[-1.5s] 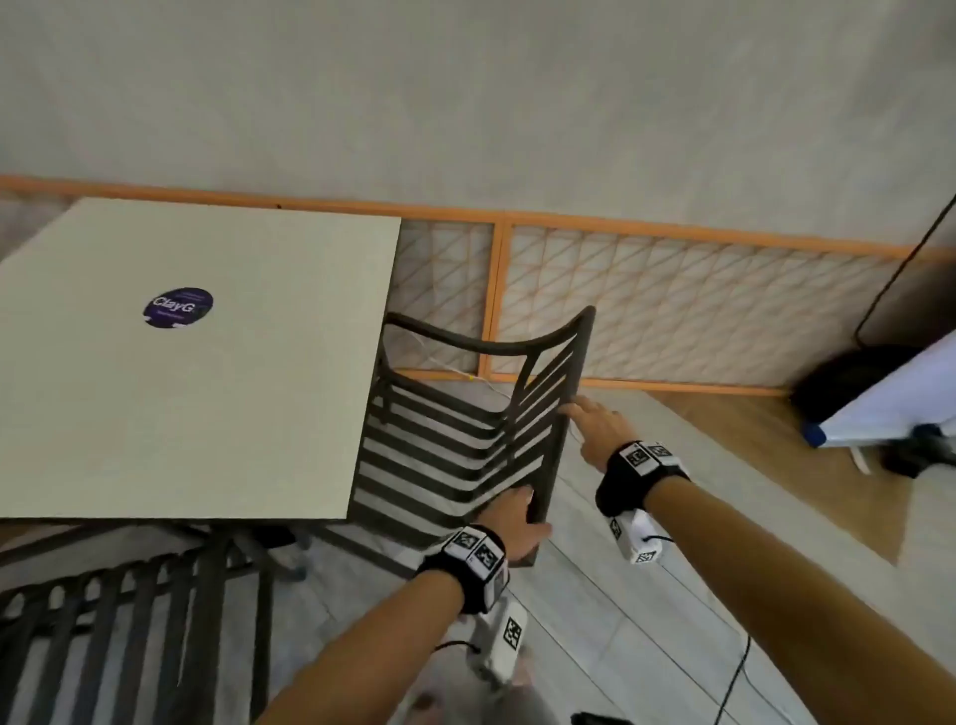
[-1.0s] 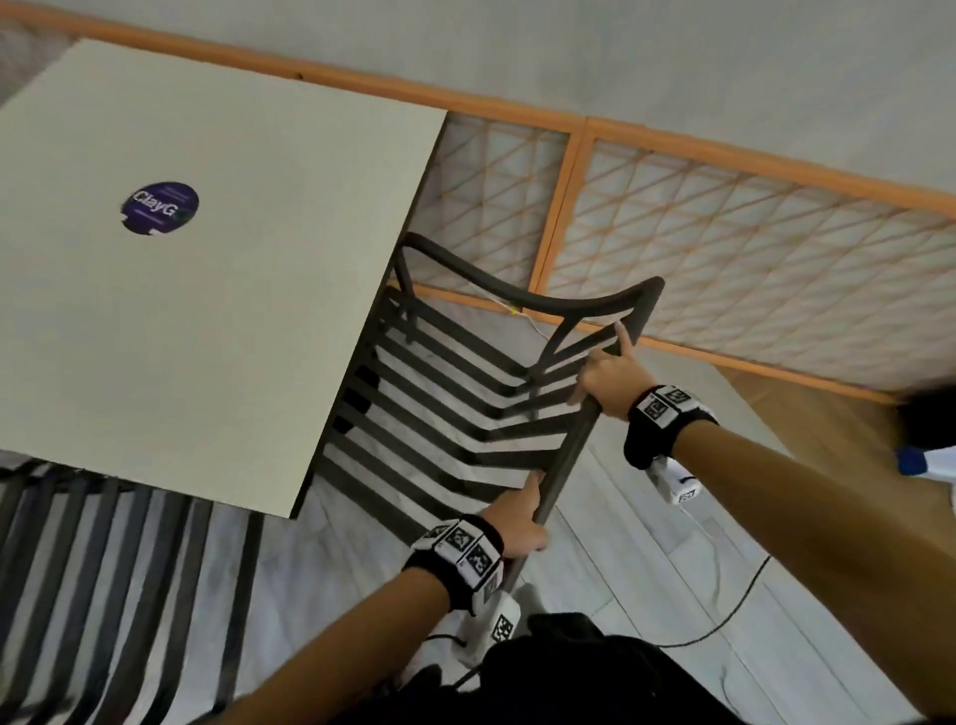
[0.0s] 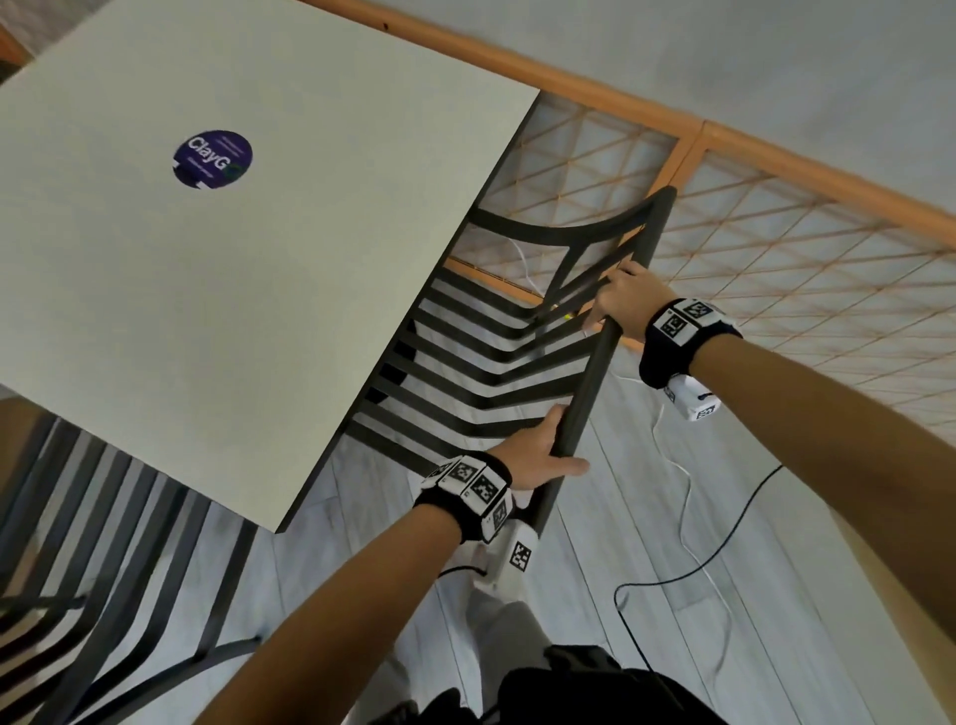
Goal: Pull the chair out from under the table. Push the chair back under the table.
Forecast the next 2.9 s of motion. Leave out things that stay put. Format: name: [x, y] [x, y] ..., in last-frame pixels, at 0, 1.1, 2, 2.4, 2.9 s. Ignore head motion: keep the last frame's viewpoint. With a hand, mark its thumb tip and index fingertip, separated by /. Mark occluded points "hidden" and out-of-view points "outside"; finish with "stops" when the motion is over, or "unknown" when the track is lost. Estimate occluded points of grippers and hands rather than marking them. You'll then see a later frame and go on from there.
dark slatted armchair: [500, 366] [311, 491] stops
dark slatted armchair: [112, 576] [112, 576] outside outside outside
left hand: [587, 463]/[572, 404] outside outside outside outside
right hand: [608, 319]/[596, 317] outside outside outside outside

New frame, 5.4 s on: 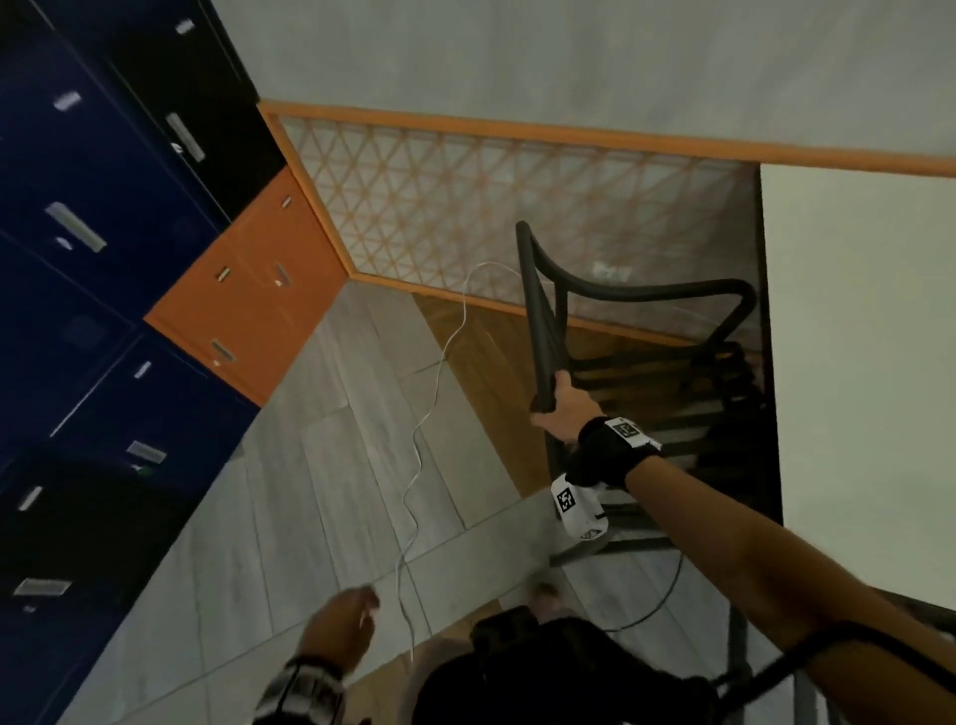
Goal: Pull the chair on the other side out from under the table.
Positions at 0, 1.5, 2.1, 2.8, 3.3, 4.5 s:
dark slatted armchair: hidden [610, 332] [627, 321] [657, 313] [665, 307] [659, 327]

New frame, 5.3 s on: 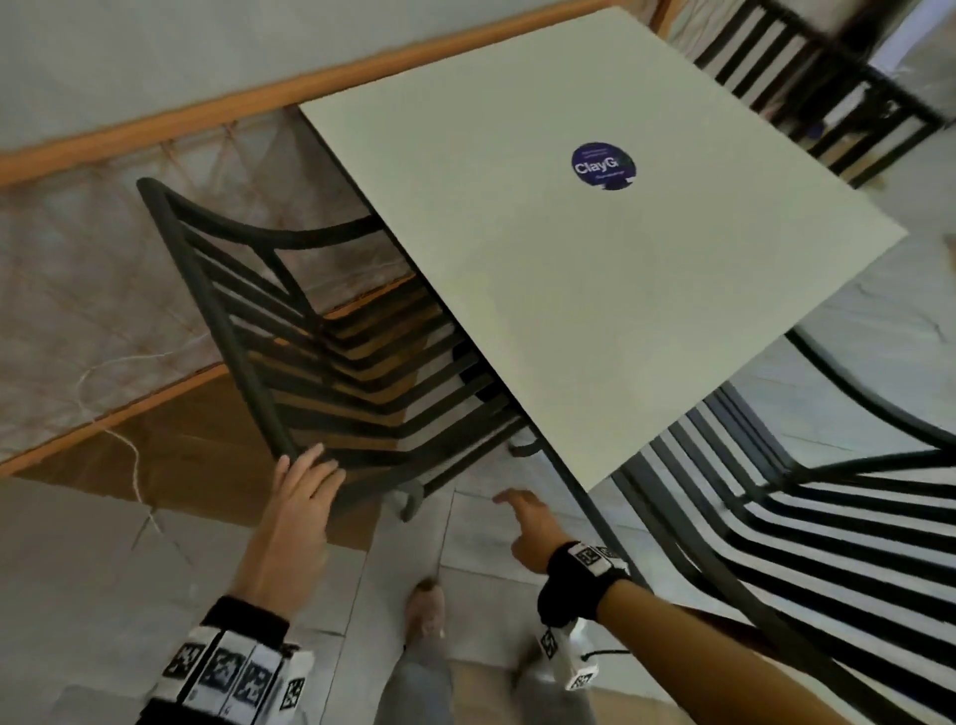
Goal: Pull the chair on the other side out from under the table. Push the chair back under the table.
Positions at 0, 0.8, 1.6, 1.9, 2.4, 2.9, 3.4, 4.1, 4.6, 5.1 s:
dark slatted armchair: [814, 97] [814, 97] [814, 97] [814, 97] [814, 97] [814, 97] [814, 97] [814, 97] [817, 124] [790, 119]
dark slatted armchair: [799, 516] [799, 516] [786, 526] [785, 522] [793, 526] [729, 433] stops
left hand: [310, 536]/[337, 478] [777, 617]/[765, 587] [752, 571]/[692, 577] [737, 584]/[683, 565] [746, 597]/[698, 572] [888, 573]/[836, 548] outside outside [860, 202]/[835, 182] [834, 192]/[821, 178]
right hand: [522, 542]/[495, 499] outside [906, 410]/[890, 391] [860, 402]/[858, 392] [872, 409]/[866, 400] [942, 398]/[926, 384] outside outside [901, 95]/[892, 68] [869, 87]/[866, 49]

